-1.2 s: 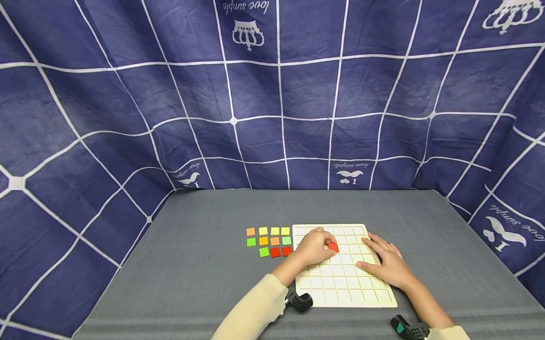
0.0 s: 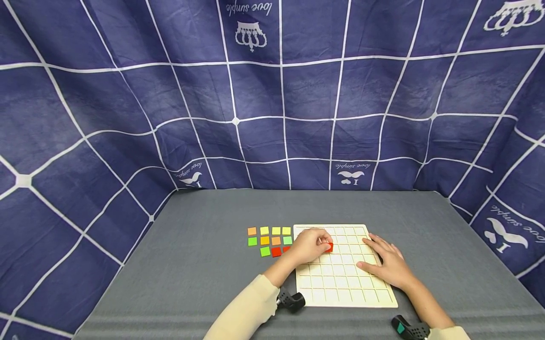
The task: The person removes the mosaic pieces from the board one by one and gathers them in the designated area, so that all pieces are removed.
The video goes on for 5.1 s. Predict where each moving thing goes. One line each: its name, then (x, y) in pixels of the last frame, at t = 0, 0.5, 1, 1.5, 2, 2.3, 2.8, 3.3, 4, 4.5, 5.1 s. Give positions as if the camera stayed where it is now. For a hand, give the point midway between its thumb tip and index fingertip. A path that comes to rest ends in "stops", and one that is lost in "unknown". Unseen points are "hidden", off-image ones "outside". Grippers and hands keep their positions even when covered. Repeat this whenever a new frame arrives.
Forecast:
red square mosaic tile: (329, 247) (318, 245) (311, 243) (302, 242) (292, 242) (285, 242) (275, 242) (270, 242) (259, 244) (253, 251) (254, 253)
left hand: (330, 248) (318, 245) (311, 244) (301, 243) (291, 243) (284, 242) (272, 242) (267, 243) (256, 245) (250, 252) (251, 253)

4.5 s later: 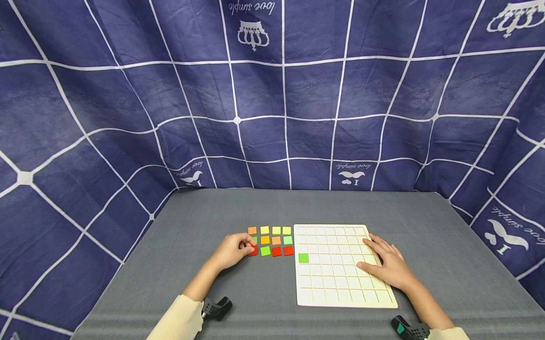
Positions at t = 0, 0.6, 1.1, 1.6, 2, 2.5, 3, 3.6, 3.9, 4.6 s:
left hand: (251, 251) (251, 252) (251, 252) (254, 249) (264, 248) (276, 250) (289, 251) (298, 254) (301, 256) (306, 262)

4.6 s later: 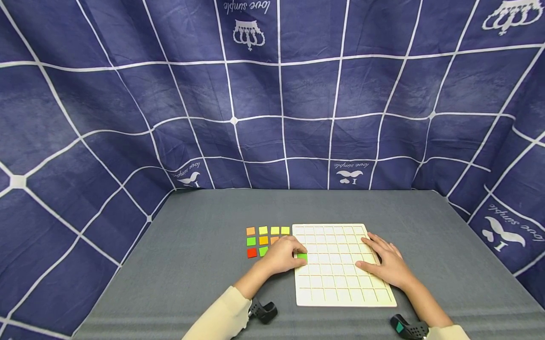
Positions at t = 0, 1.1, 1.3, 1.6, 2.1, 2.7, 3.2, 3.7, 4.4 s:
green square mosaic tile: (302, 257) (303, 256) (303, 255) (302, 254) (295, 254) (290, 258) (288, 263) stops
left hand: (305, 262) (303, 261) (303, 260) (301, 259) (293, 258) (288, 261) stops

